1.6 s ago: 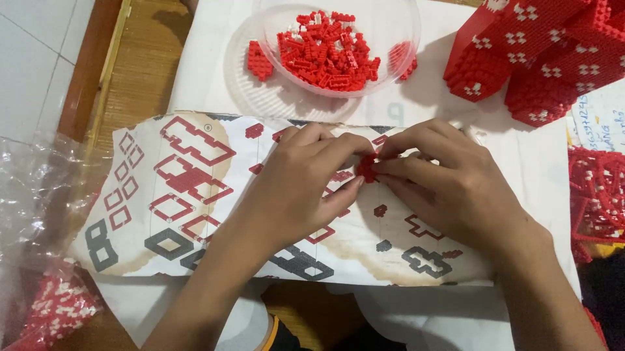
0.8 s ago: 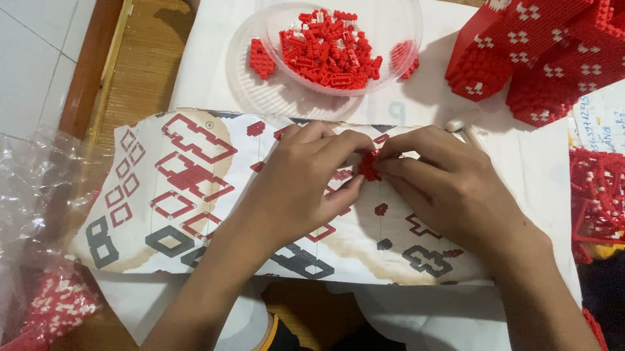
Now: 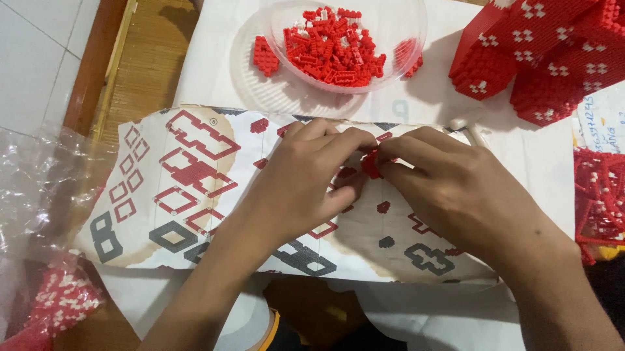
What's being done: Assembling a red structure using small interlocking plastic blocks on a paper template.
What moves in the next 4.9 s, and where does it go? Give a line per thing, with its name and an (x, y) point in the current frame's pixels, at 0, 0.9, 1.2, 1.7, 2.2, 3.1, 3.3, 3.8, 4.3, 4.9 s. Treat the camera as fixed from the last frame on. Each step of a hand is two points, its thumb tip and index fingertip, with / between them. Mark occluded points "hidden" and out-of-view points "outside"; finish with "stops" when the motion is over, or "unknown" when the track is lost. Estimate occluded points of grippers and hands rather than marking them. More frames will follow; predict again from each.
red hollow block assembly: (371, 164) (385, 161) (390, 162) (385, 162) (383, 162) (390, 161) (390, 162) (388, 175) (468, 107) (462, 102)
red solid studded block assembly: (265, 56) (265, 56) (265, 56) (265, 56) (265, 56) (265, 56) (265, 56) (204, 49) (398, 129) (390, 137)
small white plastic hammer: (477, 139) (477, 139) (477, 139) (450, 168) (421, 168) (468, 163) (466, 161) (461, 158) (455, 154) (455, 154)
left hand: (345, 184)/(370, 144) (365, 182)/(377, 145) (364, 176)/(379, 168) (368, 184)/(377, 134) (365, 188)/(376, 135) (320, 150)/(331, 120) (277, 77)/(244, 17) (227, 71)/(194, 8) (413, 164)/(412, 102) (390, 146)/(398, 108)
right hand: (409, 171)/(391, 170) (442, 165)/(431, 140) (485, 152)/(499, 128) (450, 171)/(433, 160) (435, 175)/(422, 166) (433, 169)/(447, 146) (387, 181)/(391, 135) (384, 195)/(382, 165) (459, 140)/(488, 81) (454, 133)/(478, 69)

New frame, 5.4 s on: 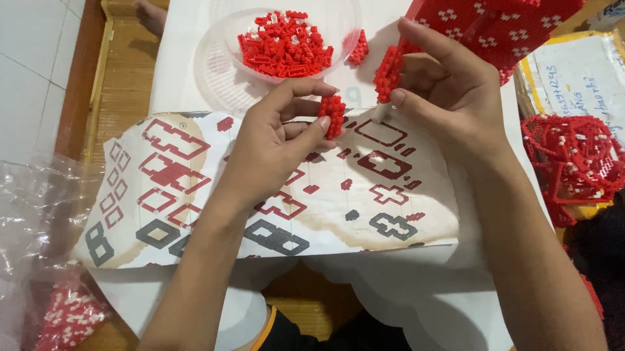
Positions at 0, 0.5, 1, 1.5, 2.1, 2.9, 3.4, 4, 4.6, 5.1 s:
red hollow block assembly: (388, 74) (384, 83) (382, 84) (383, 84) (382, 82) (384, 82) (385, 82) (385, 83) (385, 83) (379, 84)
left hand: (328, 120)/(333, 93) (325, 116)/(333, 98) (322, 123)/(327, 106) (324, 122)/(334, 101) (326, 126)/(334, 75) (322, 123)/(333, 75) (332, 130)/(335, 80) (332, 130)/(336, 82) stops
right hand: (392, 95)/(404, 26) (391, 92)/(386, 57) (388, 95)/(385, 55) (389, 95)/(386, 52) (387, 96)/(385, 52) (390, 94)/(389, 52) (391, 94)/(390, 52) (391, 95)/(390, 52) (390, 95)/(388, 53) (383, 99)/(384, 61)

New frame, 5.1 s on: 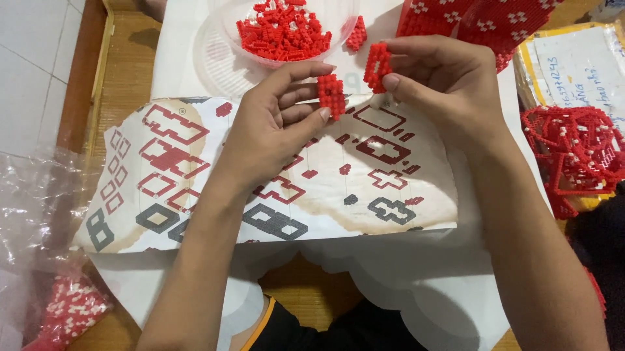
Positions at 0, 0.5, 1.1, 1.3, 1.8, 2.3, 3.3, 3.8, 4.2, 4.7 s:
red hollow block assembly: (377, 67) (377, 67) (379, 66) (378, 65) (377, 62) (375, 65) (342, 70) (413, 18) (400, 24) (386, 38)
red solid studded block assembly: (331, 97) (331, 99) (332, 100) (332, 102) (332, 103) (331, 100) (326, 95) (317, 83) (320, 86) (322, 89)
left hand: (331, 114)/(331, 71) (330, 112)/(333, 74) (333, 114)/(335, 75) (334, 115)/(334, 77) (333, 116)/(334, 79) (333, 114)/(334, 76) (318, 116)/(330, 70) (319, 98)/(316, 58) (320, 99)/(317, 61) (324, 102)/(321, 61)
right hand: (381, 83)/(382, 45) (383, 79)/(383, 44) (384, 81)/(383, 43) (385, 80)/(383, 44) (384, 83)/(383, 38) (380, 85)/(382, 42) (355, 94)/(350, 47) (417, 33)/(420, 7) (402, 46)/(409, 3) (386, 56)/(392, 28)

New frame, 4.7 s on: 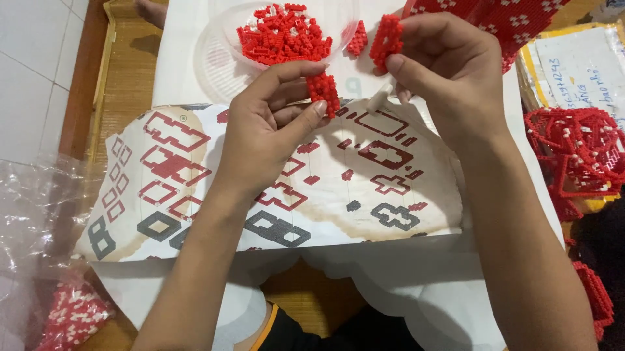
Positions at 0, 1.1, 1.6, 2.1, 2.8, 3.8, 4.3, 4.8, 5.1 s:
red hollow block assembly: (387, 43) (329, 96) (331, 92) (335, 95) (335, 98) (332, 101) (332, 102) (330, 100) (334, 93)
right hand: (387, 61)/(393, 33) (336, 117)/(333, 80) (336, 110)/(341, 80) (336, 115)/(348, 75) (339, 115)/(341, 73) (333, 117)/(344, 82) (332, 116)/(337, 83) (334, 125)/(341, 72) (337, 120)/(337, 80)

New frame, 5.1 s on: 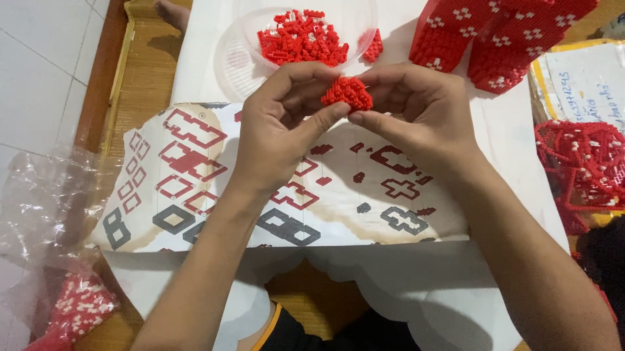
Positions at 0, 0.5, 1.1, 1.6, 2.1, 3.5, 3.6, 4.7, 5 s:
red hollow block assembly: (350, 98) (344, 100) (338, 100) (349, 101) (352, 108) (252, 146) stops
red solid studded block assembly: (347, 94) (341, 97) (336, 97) (347, 98) (349, 107) (252, 144) stops
left hand: (347, 109)/(338, 76) (344, 112)/(338, 82) (343, 106)/(335, 79) (358, 124)/(347, 84) (358, 128)/(360, 99) (256, 118)/(254, 127) (257, 118)/(255, 127) (252, 115)/(252, 121) (248, 109)/(250, 110)
right hand: (351, 123)/(353, 85) (351, 121)/(352, 88) (355, 113)/(353, 77) (357, 119)/(357, 87) (352, 116)/(349, 87) (501, 16)/(476, 35) (500, 16)/(476, 35) unknown

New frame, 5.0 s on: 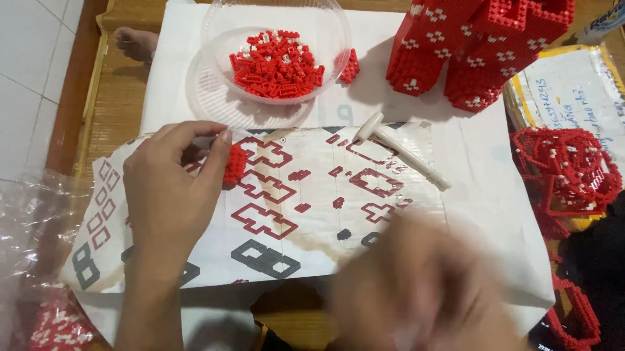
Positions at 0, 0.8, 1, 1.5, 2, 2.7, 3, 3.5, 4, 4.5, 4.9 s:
tiny red brick: hidden hidden hidden hidden hidden hidden hidden hidden (344, 82) (360, 201) (347, 200)
left hand: (224, 136)/(226, 136) (297, 76)/(290, 60) (286, 56)/(288, 57) (277, 55)/(284, 57) (255, 54)/(282, 58) (237, 47)/(248, 38) (218, 56)/(241, 64) (248, 45)/(273, 41) (272, 69)/(288, 45) (321, 208)/(325, 198) (326, 207)/(326, 201)
right hand: (421, 347)/(423, 310) (405, 105)/(414, 108) (403, 106)/(412, 109) (401, 89)/(411, 84) (315, 52)/(308, 48) (326, 36)/(291, 35) (338, 30)/(330, 50) (327, 30)/(319, 50) (343, 84)/(363, 99) (365, 210)/(363, 200) (360, 204)/(351, 197)

